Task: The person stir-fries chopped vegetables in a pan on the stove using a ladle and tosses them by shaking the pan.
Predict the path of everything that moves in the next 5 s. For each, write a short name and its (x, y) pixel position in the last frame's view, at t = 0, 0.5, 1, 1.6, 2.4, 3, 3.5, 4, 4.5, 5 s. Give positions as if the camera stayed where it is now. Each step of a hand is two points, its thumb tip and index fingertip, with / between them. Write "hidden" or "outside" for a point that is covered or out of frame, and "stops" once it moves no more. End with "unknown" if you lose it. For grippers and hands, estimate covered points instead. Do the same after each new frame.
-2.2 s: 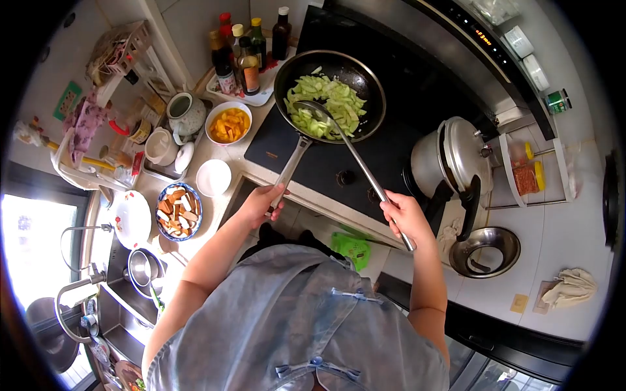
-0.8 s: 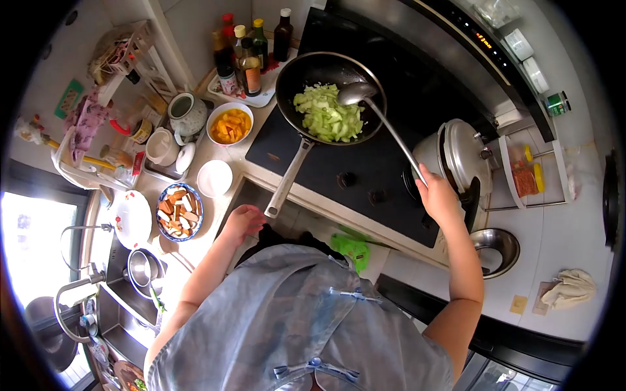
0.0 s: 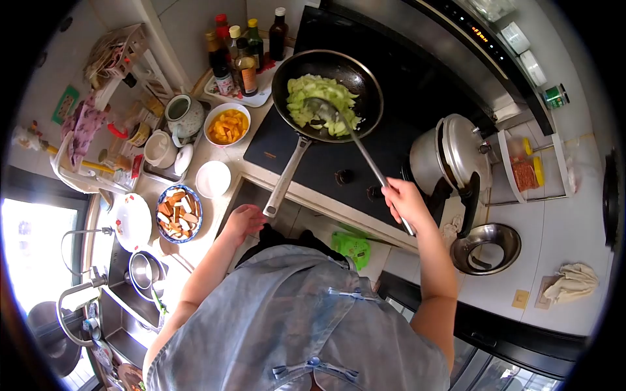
long steel ladle: (364, 154) (354, 153) (354, 141) (365, 145) (414, 148) (412, 146) (409, 145) (392, 145) (361, 131) (376, 124)
left hand: (255, 208)/(258, 209) (252, 210)/(256, 210) (258, 208)/(262, 208) (306, 178)/(294, 186) (291, 179)/(281, 182) (288, 179)/(287, 182) (282, 182)/(280, 184) (293, 177)/(289, 178) (297, 183)/(292, 181) (296, 181)/(294, 179)
right hand: (384, 189)/(381, 194) (379, 191)/(379, 197) (366, 175)/(364, 178) (365, 184)/(361, 190) (403, 209)/(400, 195) (402, 207)/(396, 198) (402, 200)/(395, 192) (388, 188)/(385, 177) (361, 157)/(357, 160) (401, 175)/(403, 162)

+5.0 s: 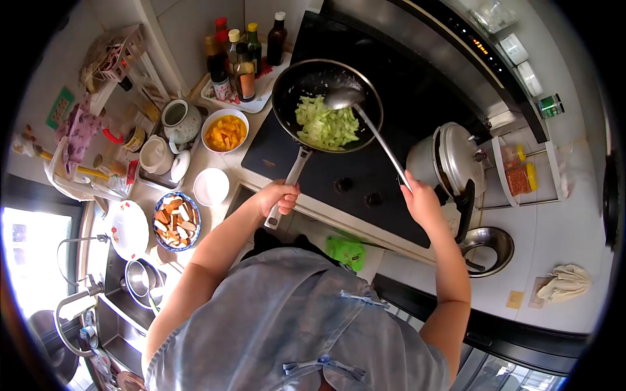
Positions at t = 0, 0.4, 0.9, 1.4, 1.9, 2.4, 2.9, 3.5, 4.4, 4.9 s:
long steel ladle: (377, 135) (376, 162) (363, 136) (366, 150) (358, 165) (352, 174) (366, 162) (367, 181) (361, 171) (351, 149)
chopped green vegetables: (327, 123) (323, 120) (326, 105) (325, 109) (324, 110) (328, 111) (323, 111) (316, 111) (320, 111) (326, 112)
left hand: (298, 191)/(296, 189) (299, 186)/(294, 187) (300, 188)/(291, 191) (302, 187)/(291, 191) (302, 187)/(296, 190) (305, 190)/(300, 192) (273, 178)/(284, 188) (249, 201)/(255, 209) (250, 209)/(256, 215) (256, 208)/(260, 216)
right hand: (400, 184)/(403, 172) (398, 204)/(394, 206) (365, 166)/(364, 171) (374, 183)/(371, 187) (371, 199)/(366, 198) (370, 212)/(366, 211) (369, 192)/(365, 198) (388, 215)/(379, 214) (391, 208)/(389, 214) (361, 182)/(363, 190)

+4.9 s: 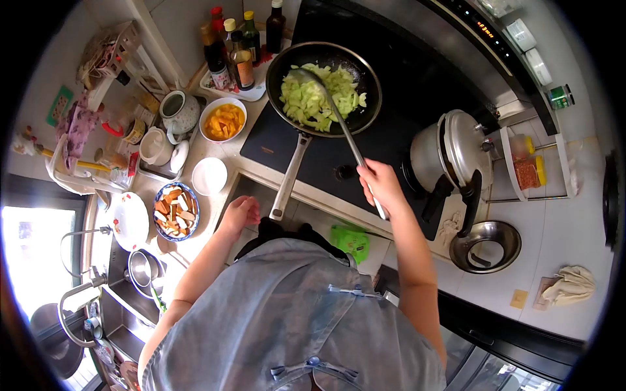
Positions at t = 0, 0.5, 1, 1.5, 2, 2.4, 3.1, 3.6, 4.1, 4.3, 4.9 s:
long steel ladle: (348, 135) (379, 141) (354, 117) (371, 138) (385, 155) (367, 128) (376, 144) (337, 149) (348, 148) (357, 151) (364, 147)
left hand: (252, 197)/(256, 205) (251, 200)/(255, 206) (245, 204)/(250, 210) (244, 202)/(249, 208) (245, 198)/(252, 206) (285, 188)/(290, 199) (294, 186)/(295, 196) stops
right hand: (359, 170)/(361, 178) (373, 165)/(371, 173) (358, 138)/(355, 147) (421, 184)/(419, 166) (417, 198)/(418, 205) (376, 162)/(375, 167) (384, 178)/(376, 177) (347, 208)/(350, 206) (342, 206)/(343, 208) (351, 195)/(347, 201) (369, 188)/(366, 197)

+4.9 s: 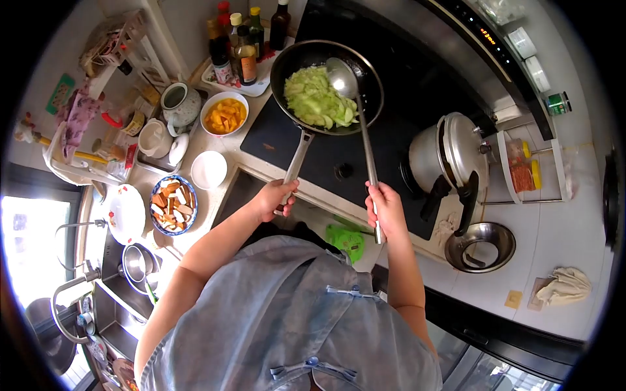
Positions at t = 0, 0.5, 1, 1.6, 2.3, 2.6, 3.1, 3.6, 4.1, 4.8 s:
long steel ladle: (367, 145) (361, 162) (349, 146) (338, 144) (368, 161) (365, 152) (353, 151) (389, 163) (385, 132) (385, 143)
right hand: (371, 185)/(367, 194) (374, 203)/(368, 205) (363, 187)/(357, 186) (351, 175)/(345, 177) (390, 199)/(388, 203) (389, 196)/(384, 200) (372, 187)/(366, 190) (414, 199)/(419, 200) (381, 162)/(378, 167) (380, 172)/(379, 180)

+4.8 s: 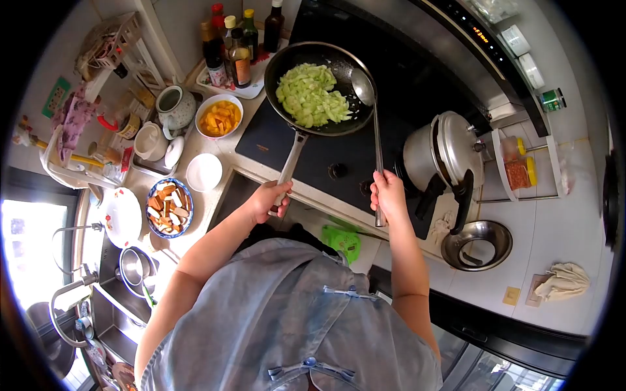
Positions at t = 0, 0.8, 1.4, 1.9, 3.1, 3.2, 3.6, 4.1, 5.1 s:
long steel ladle: (379, 143) (354, 118) (374, 143) (353, 119) (370, 147) (380, 141) (377, 145) (362, 162) (358, 156)
right hand: (374, 171)/(373, 179) (355, 138)/(351, 142) (412, 180)/(418, 178) (360, 145)/(363, 154) (384, 181)/(385, 190) (379, 171)/(380, 179) (385, 185)/(378, 187) (385, 197)/(374, 199) (384, 196)/(381, 200)

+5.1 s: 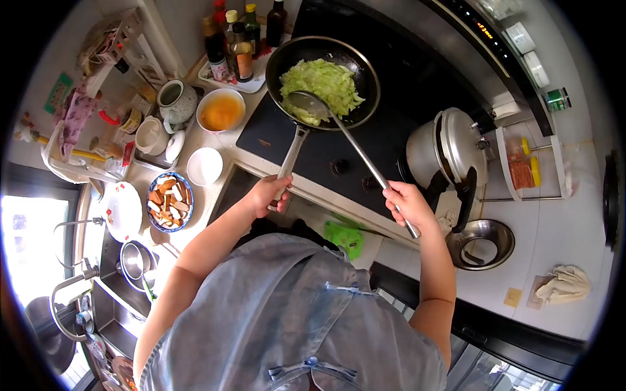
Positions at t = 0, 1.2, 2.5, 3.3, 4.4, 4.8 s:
long steel ladle: (359, 151) (353, 116) (388, 146) (365, 144) (383, 144) (362, 159)
right hand: (385, 191)/(382, 196) (361, 140)/(356, 144) (408, 179)/(412, 182) (380, 180)/(378, 187) (380, 185)/(375, 181) (370, 194)/(364, 194)

